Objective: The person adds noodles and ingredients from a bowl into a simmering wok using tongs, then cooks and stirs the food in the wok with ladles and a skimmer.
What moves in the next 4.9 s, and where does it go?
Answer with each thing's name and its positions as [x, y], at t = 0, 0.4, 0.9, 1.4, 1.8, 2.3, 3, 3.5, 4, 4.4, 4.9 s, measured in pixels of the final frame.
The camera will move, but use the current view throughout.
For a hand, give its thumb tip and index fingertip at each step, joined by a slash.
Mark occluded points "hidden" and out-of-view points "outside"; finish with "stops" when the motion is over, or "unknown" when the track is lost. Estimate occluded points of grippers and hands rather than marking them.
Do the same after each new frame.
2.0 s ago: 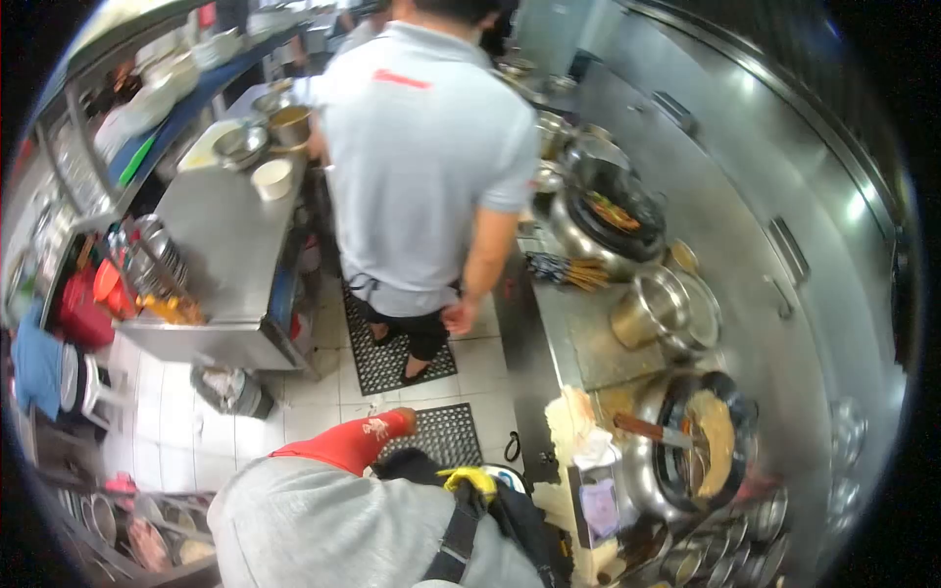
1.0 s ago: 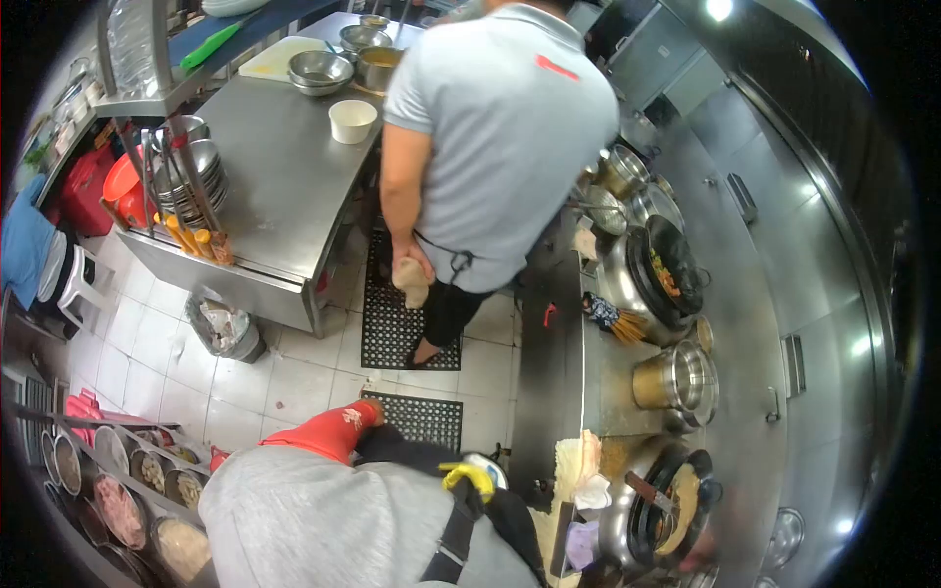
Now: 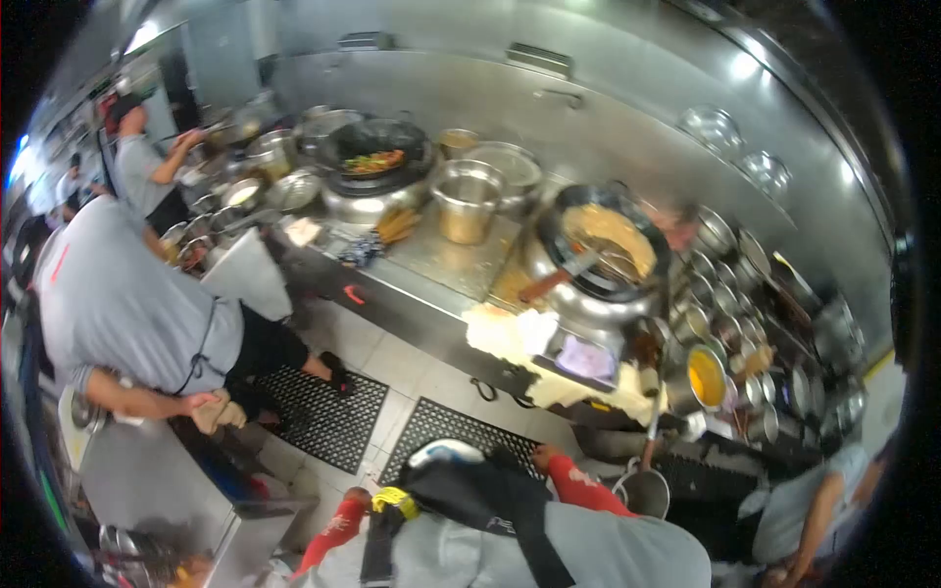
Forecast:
wire skimmer with wooden handle: [582, 263] [582, 263] [582, 263] [582, 263] [582, 263] [582, 263] [590, 258] [604, 233] [605, 218] stops
long-handled steel ladle: [657, 404] [657, 404] [657, 404] [657, 404] [657, 404] [657, 404] [666, 382] [680, 361] [673, 310] [682, 298] [671, 293]
left hand: [370, 500]/[369, 503] [378, 496]/[377, 494] [371, 510]/[368, 508] [369, 510]/[366, 508] [373, 506]/[370, 504] [411, 458]/[410, 454] [554, 296]/[571, 272] [571, 254]/[580, 238] [573, 227]/[575, 228] [570, 230]/[575, 229] [559, 237]/[573, 230]
right hand: [530, 458]/[531, 459] [527, 460]/[531, 459] [522, 456]/[525, 453] [522, 460]/[524, 459] [524, 460]/[526, 457] [549, 468]/[550, 467] [646, 436]/[660, 426] [646, 431]/[659, 417] [678, 379]/[686, 351] [711, 361]/[706, 330] [702, 347]/[697, 321]

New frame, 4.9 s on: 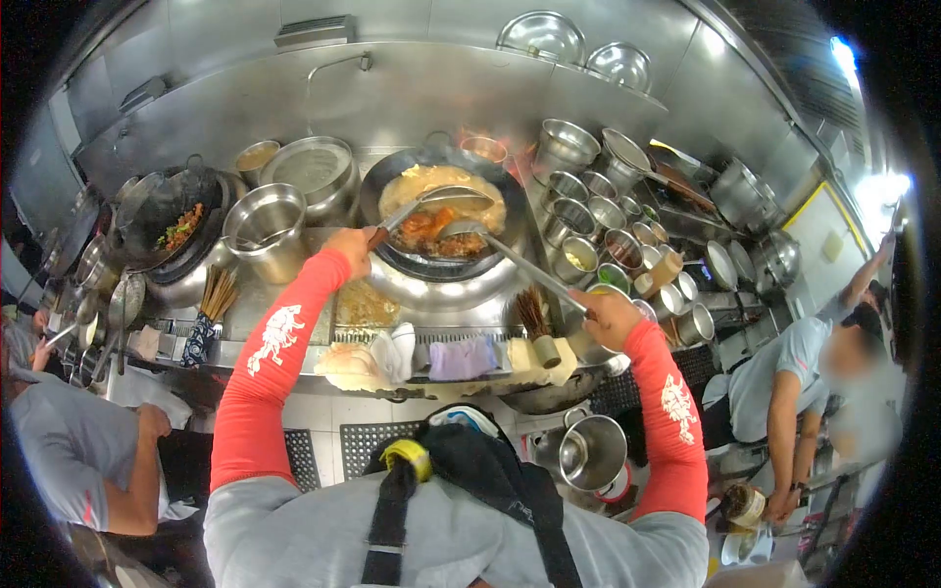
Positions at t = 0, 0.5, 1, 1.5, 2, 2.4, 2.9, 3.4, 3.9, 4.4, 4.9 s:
wire skimmer with wooden handle: [415, 207] [402, 206] [399, 190] [396, 178] [390, 183] [388, 187] [386, 192] [392, 235] [430, 256] stops
long-handled steel ladle: [529, 268] [494, 256] [476, 263] [457, 245] [466, 253] [476, 260] [541, 254] [550, 236] [519, 241] [517, 241] [527, 243]
round fine-mesh strainer: [266, 237] [266, 237] [266, 237] [266, 237] [266, 237] [266, 237] [266, 237] [266, 237] [267, 231] [268, 212] [402, 163]
left hand: [364, 257]/[379, 237] [354, 256]/[370, 232] [346, 231]/[367, 213] [345, 214]/[362, 202] [344, 220]/[363, 204] [344, 224]/[360, 212] [344, 235]/[357, 218] [370, 304]/[368, 270] [249, 245]/[244, 235] [214, 267]/[212, 273] [346, 248]/[349, 237]
right hand: [591, 324]/[575, 293] [562, 315]/[548, 285] [511, 319]/[506, 294] [495, 308]/[491, 281] [508, 279]/[498, 272] [525, 277]/[513, 278] [590, 274]/[582, 282] [601, 262]/[596, 264] [569, 266]/[557, 264] stops

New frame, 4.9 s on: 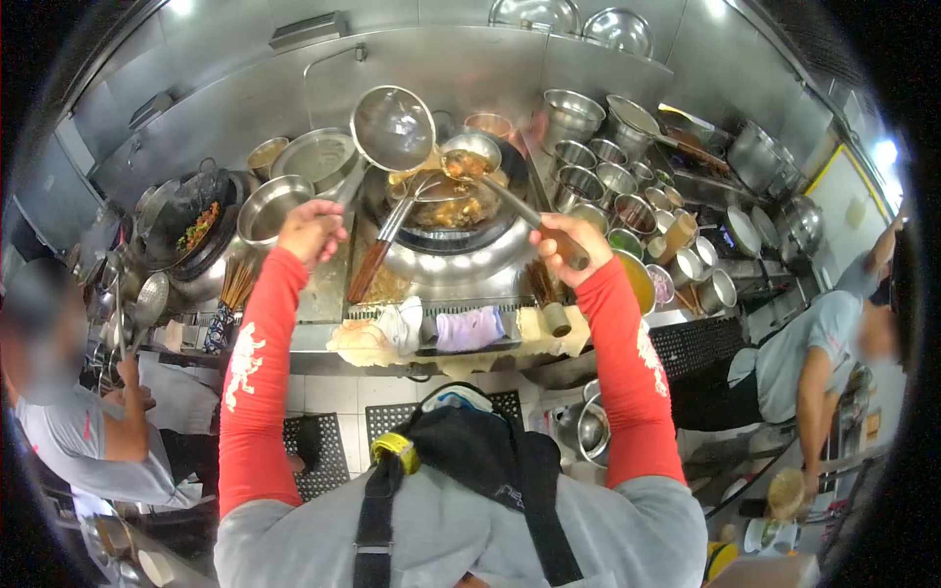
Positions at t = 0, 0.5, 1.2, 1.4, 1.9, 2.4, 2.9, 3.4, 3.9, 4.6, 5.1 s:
long-handled steel ladle: [518, 204] [522, 193] [537, 202] [534, 198] [521, 209] [532, 202] [534, 235] [518, 226] [518, 219] [428, 198] [208, 205]
round fine-mesh strainer: [385, 138] [447, 163] [445, 161] [450, 169] [466, 168] [441, 157] [442, 137] [375, 171] [417, 132] [338, 243] [316, 284]
left hand: [335, 220]/[338, 210] [420, 216]/[420, 212] [423, 220]/[422, 216] [429, 221]/[429, 218] [455, 217]/[455, 213] [436, 214]/[435, 207] [436, 212]/[437, 200] [374, 225]/[370, 220] [408, 221]/[409, 210] [326, 309]/[328, 301] [313, 366]/[318, 358]
right hand: [547, 218]/[546, 221] [539, 232]/[538, 218] [546, 275]/[554, 243] [546, 272]/[556, 240] [548, 238]/[544, 230] [553, 241]/[552, 227] [562, 256]/[560, 252] [551, 247]/[545, 242] [549, 237]/[546, 234] [483, 215]/[469, 206] [218, 221]/[230, 202]

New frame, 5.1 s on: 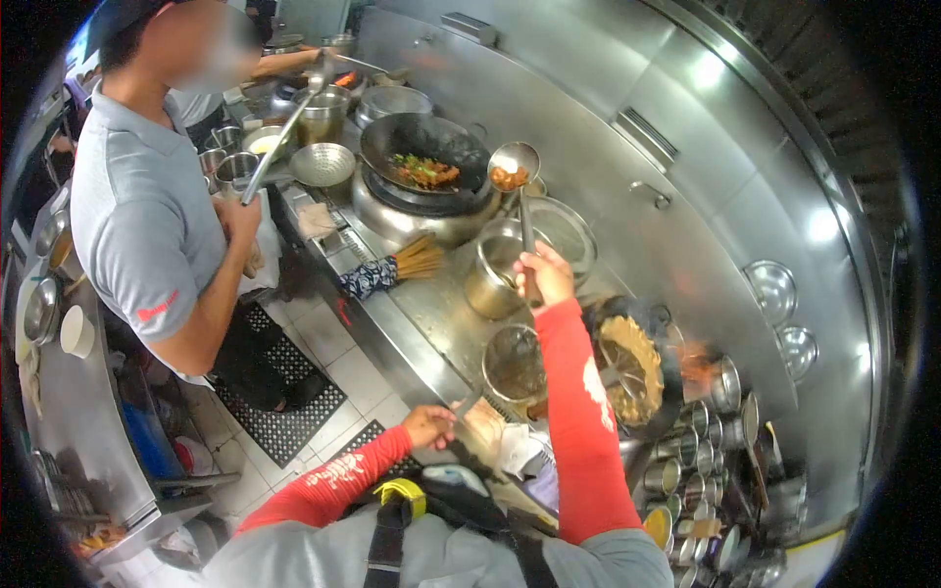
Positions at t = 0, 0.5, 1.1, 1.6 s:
long-handled steel ladle: [525, 225] [611, 283] [691, 505] [654, 532]
round fine-mesh strainer: [512, 367] [509, 369] [563, 326] [598, 325]
left hand: [449, 425]/[456, 420] [450, 419]/[453, 419] [501, 397]/[501, 395] [569, 353]/[573, 328]
right hand: [528, 258]/[537, 244] [619, 320]/[620, 305] [659, 560]/[670, 543] [611, 582]/[627, 567]

